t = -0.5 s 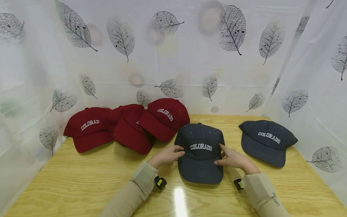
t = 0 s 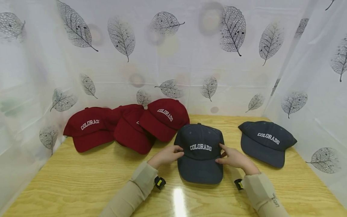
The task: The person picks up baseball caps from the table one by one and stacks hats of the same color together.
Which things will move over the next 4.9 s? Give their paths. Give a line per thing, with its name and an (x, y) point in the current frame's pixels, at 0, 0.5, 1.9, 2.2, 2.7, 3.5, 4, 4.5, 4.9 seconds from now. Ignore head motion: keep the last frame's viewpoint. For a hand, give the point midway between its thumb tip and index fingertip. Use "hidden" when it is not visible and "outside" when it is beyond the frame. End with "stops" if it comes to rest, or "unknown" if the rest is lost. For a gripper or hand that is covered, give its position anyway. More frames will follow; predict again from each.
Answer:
navy Colorado baseball cap: (266, 142) (266, 142) (266, 141) (266, 141) (267, 142) (258, 138) (252, 131) (239, 115) (218, 113)
left hand: (184, 153) (183, 153) (184, 154) (184, 154) (183, 154) (184, 154) (183, 153) (184, 143) (175, 128)
right hand: (218, 153) (221, 150) (254, 155) (255, 152) (255, 153) (250, 145) (253, 133) (248, 126) (235, 128)

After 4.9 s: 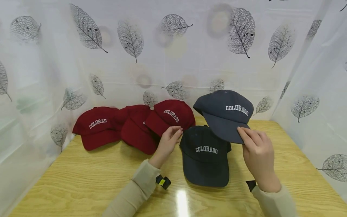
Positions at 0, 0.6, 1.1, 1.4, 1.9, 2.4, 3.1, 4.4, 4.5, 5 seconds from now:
navy Colorado baseball cap: (226, 115) (204, 123) (199, 123) (195, 121) (203, 134) (209, 144) (209, 146) (206, 156) (205, 156) (204, 154)
left hand: (181, 130) (176, 122) (181, 126) (177, 124) (181, 128) (187, 135) (183, 141) (185, 161) stops
right hand: (243, 131) (221, 142) (214, 146) (217, 145) (238, 128) (238, 133) (231, 140) (227, 155) (224, 157) (221, 158)

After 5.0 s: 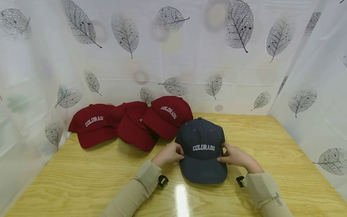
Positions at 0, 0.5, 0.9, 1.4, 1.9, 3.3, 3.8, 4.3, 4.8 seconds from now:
navy Colorado baseball cap: (202, 151) (204, 163) (203, 163) (204, 164) (202, 166) (202, 167) (201, 166) (201, 166) (207, 161)
left hand: (182, 158) (181, 169) (180, 139) (187, 133) (186, 132) (187, 130) (183, 135) (177, 157) (184, 153)
right hand: (218, 155) (221, 165) (227, 137) (215, 134) (217, 136) (216, 133) (219, 135) (222, 153) (227, 153)

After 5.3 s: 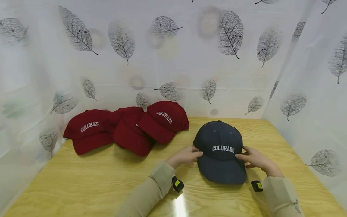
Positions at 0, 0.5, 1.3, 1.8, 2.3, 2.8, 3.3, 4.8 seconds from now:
navy Colorado baseball cap: (221, 152) (230, 149) stops
red Colorado baseball cap: (163, 121) (163, 121) (163, 121) (163, 121) (163, 121) (163, 121) (163, 121) (179, 117)
left hand: (201, 153) (213, 156) (212, 159) (194, 147) (171, 144) (163, 143) (159, 139) (165, 122)
right hand: (239, 151) (247, 150) (249, 149) (241, 139) (213, 136) (198, 138) (199, 139) (205, 139)

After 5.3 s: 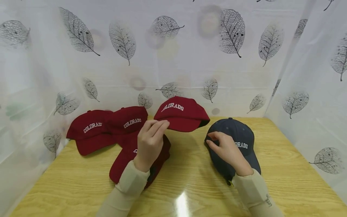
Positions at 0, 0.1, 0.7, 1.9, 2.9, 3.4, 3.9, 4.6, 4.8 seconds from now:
red Colorado baseball cap: (181, 114) (183, 118) (185, 133) (182, 142) (187, 149) (187, 150) stops
left hand: (165, 124) (169, 127) (188, 146) (193, 164) (195, 174) (172, 156) (168, 136) (169, 132) (170, 133)
right hand: (207, 139) (208, 138) (210, 137) (207, 140) (208, 138) (208, 136) (205, 131) stops

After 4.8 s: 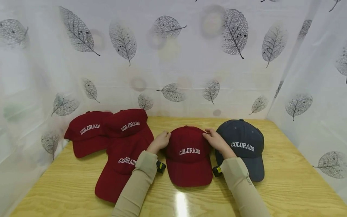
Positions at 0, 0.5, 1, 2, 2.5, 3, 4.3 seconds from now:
red Colorado baseball cap: (189, 155) (191, 158) (191, 160) (190, 164) (186, 165) (187, 165) (184, 158)
left hand: (171, 134) (173, 131) (177, 128) (176, 134) (173, 132) (171, 137) (166, 135)
right hand: (205, 131) (205, 128) (207, 132) (207, 133) (206, 140) stops

